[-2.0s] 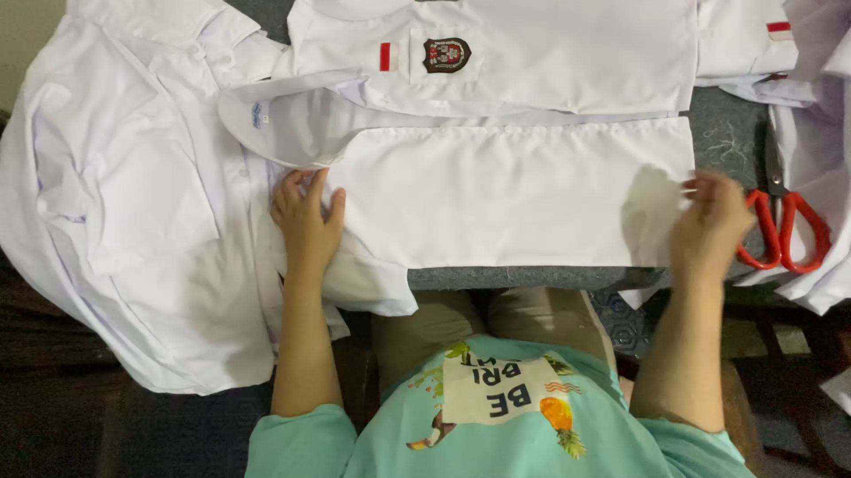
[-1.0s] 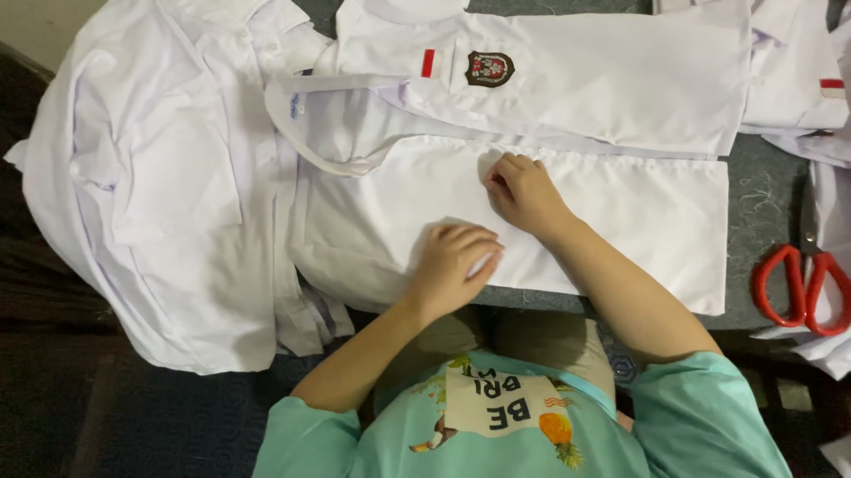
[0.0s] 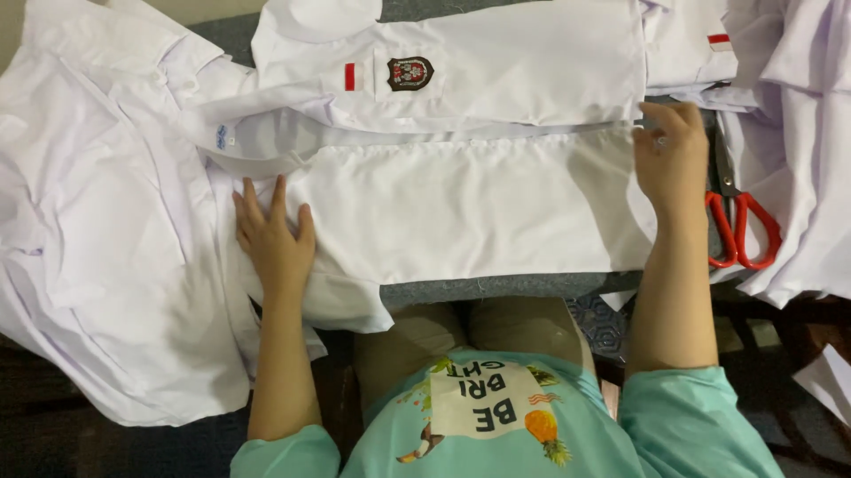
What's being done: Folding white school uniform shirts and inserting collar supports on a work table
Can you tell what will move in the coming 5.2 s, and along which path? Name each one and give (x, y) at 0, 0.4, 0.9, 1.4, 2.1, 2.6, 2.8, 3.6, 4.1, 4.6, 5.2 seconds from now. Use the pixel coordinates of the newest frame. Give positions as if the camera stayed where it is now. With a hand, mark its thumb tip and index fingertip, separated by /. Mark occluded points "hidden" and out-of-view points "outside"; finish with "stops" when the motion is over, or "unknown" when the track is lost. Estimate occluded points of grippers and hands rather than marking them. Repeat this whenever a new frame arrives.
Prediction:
white uniform shirt with pocket crest: (449, 137) (449, 137) (449, 138) (447, 145) (438, 146) (443, 156) (438, 162) (450, 151) stops
left hand: (305, 210)/(281, 180) (306, 211)/(286, 185) (303, 211)/(277, 188) (271, 257)/(232, 253) (259, 244)/(243, 241) (262, 283)/(260, 318) (274, 256)/(220, 220) (250, 162)/(230, 155) (252, 135)/(240, 129) (251, 113)/(257, 115) (221, 175)/(259, 173)
right hand: (642, 132)/(639, 105) (588, 107)/(583, 108) (709, 125)/(762, 80) (659, 247)/(664, 257) (677, 231)/(695, 241) (689, 248)/(693, 247) (709, 236)/(719, 239) (675, 220)/(680, 225) (611, 181)/(614, 175) (601, 128)/(589, 117) (618, 127)/(602, 122)

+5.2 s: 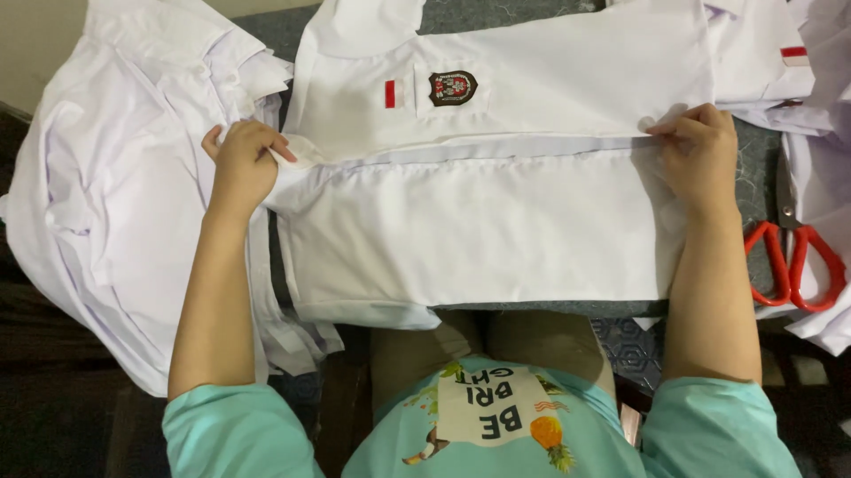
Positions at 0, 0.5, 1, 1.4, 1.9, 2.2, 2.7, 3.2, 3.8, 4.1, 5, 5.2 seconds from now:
white uniform shirt with pocket crest: (487, 151) (487, 155) (489, 151) (491, 151) (491, 154) (492, 156) (489, 160) (491, 161) (493, 154) (494, 158) (480, 180) (480, 182)
left hand: (256, 164)/(292, 164) (302, 151)/(297, 147) (261, 174)/(301, 146) (292, 147)/(301, 148) (265, 158)/(293, 151) (259, 165)/(288, 155) (264, 173)/(301, 159) (333, 178)/(346, 188) (427, 145)/(432, 125) (465, 111)/(454, 83) (321, 21)/(318, 34) (310, 18)/(308, 32)
right hand: (669, 138)/(651, 132) (650, 144)/(650, 141) (680, 143)/(662, 140) (679, 142)/(661, 143) (699, 154)/(667, 142) (689, 149)/(670, 147) (690, 125)/(708, 132) (688, 123)/(697, 140) (545, 132)/(544, 125) (496, 132)/(500, 128) outside/(672, 6) outside/(678, 7)

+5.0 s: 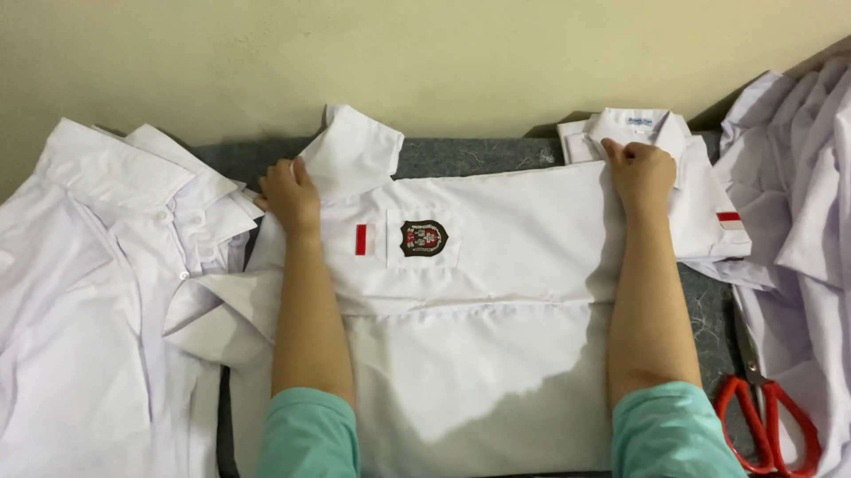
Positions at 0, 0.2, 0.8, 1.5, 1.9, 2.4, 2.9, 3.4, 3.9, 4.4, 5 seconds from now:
left hand: (299, 160)/(295, 169) (288, 158)/(285, 167) (277, 172)/(279, 164) (274, 174)/(276, 160) (459, 195)/(438, 166) (334, 169)/(293, 157) (308, 165)/(301, 169) (301, 172)/(297, 175) (408, 182)/(362, 160) (400, 181)/(357, 161) (370, 172)/(337, 159)
right hand: (606, 141)/(621, 161) (609, 138)/(626, 163) (623, 158)/(623, 157) (624, 161)/(625, 143) (526, 155)/(524, 142) (407, 149)/(407, 137) (343, 116)/(368, 127) (353, 95)/(358, 113) (403, 137)/(412, 129) (404, 138)/(410, 127) (577, 187)/(590, 160)

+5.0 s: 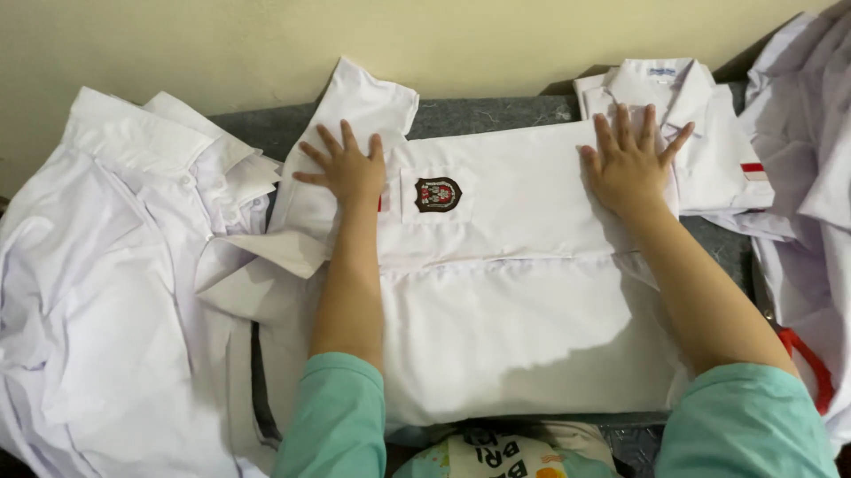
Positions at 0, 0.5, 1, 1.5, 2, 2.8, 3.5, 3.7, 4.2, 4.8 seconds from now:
left hand: (375, 137)/(342, 125) (467, 227)/(442, 182) (437, 284)/(424, 243) (439, 284)/(426, 244) (483, 289)/(485, 254) (522, 290)/(531, 258) (560, 319)/(567, 314) (509, 267)/(518, 257) (494, 261)/(501, 253) (495, 260)/(500, 255)
right hand: (584, 146)/(598, 118) (586, 237)/(607, 198) (608, 257)/(621, 214) (595, 232)/(607, 228) (688, 233)/(696, 205) (605, 228)/(595, 226) (544, 262)/(551, 254) (563, 260)/(565, 250) (563, 267)/(562, 257) (561, 268)/(563, 258)

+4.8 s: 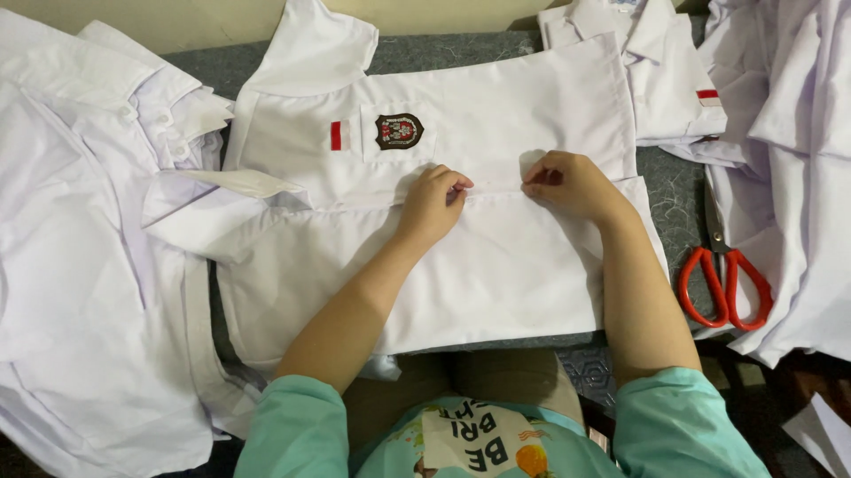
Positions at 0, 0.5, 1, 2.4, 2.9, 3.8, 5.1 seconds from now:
left hand: (464, 195)/(468, 188) (465, 194)/(468, 189) (467, 193)/(469, 188) (483, 201)/(497, 185) (405, 213)/(418, 186) (264, 138)/(264, 131) (282, 174)/(282, 174)
right hand: (528, 196)/(530, 187) (545, 180)/(547, 174) (534, 188)/(538, 182) (627, 193)/(640, 193) (603, 165)/(614, 172) (290, 231)/(284, 210) (282, 207)/(282, 202)

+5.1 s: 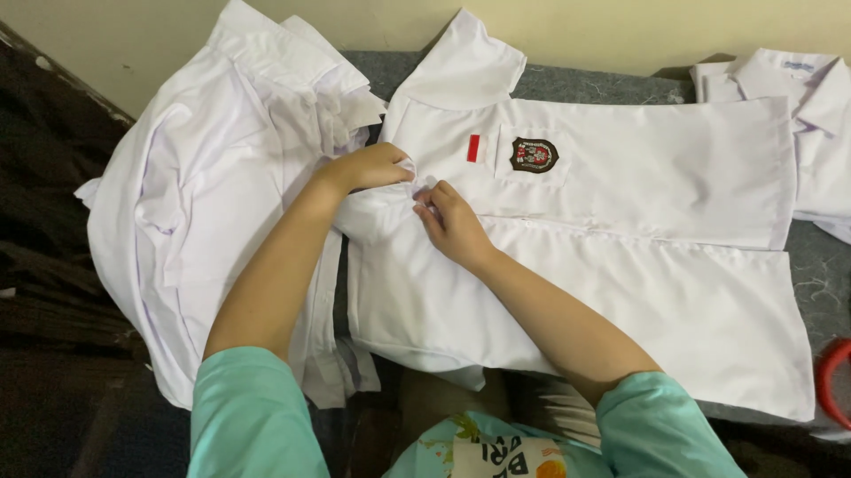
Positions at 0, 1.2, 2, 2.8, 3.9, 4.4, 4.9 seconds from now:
left hand: (415, 177)/(410, 177) (410, 191)/(409, 175) (410, 184)/(412, 175) (412, 190)/(411, 187) (411, 194)/(405, 197) (423, 194)/(421, 189) (413, 194)/(416, 191)

